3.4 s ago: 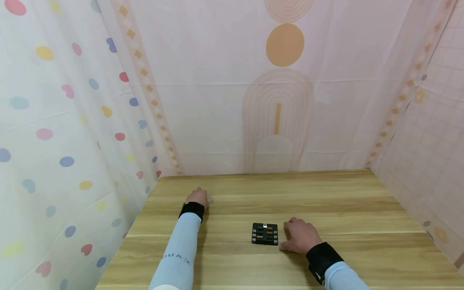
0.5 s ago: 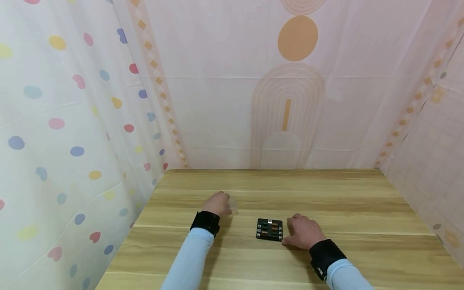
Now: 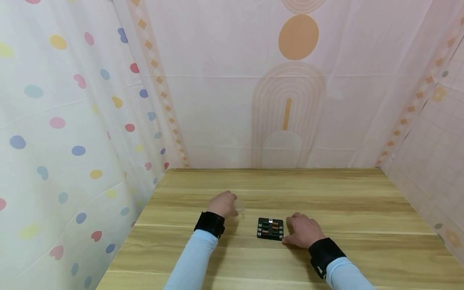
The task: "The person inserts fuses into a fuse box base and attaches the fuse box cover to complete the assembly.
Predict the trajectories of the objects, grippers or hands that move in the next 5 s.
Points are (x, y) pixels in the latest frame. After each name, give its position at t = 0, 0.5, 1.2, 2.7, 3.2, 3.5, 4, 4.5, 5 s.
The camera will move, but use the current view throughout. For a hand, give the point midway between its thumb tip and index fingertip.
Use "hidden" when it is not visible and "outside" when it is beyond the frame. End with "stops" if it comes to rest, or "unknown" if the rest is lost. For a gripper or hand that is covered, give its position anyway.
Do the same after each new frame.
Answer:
clear plastic fuse box cover: (239, 207) (244, 209) (254, 210) (272, 226) (274, 230) stops
left hand: (226, 206) (232, 207) (242, 211) (259, 227) (259, 230) stops

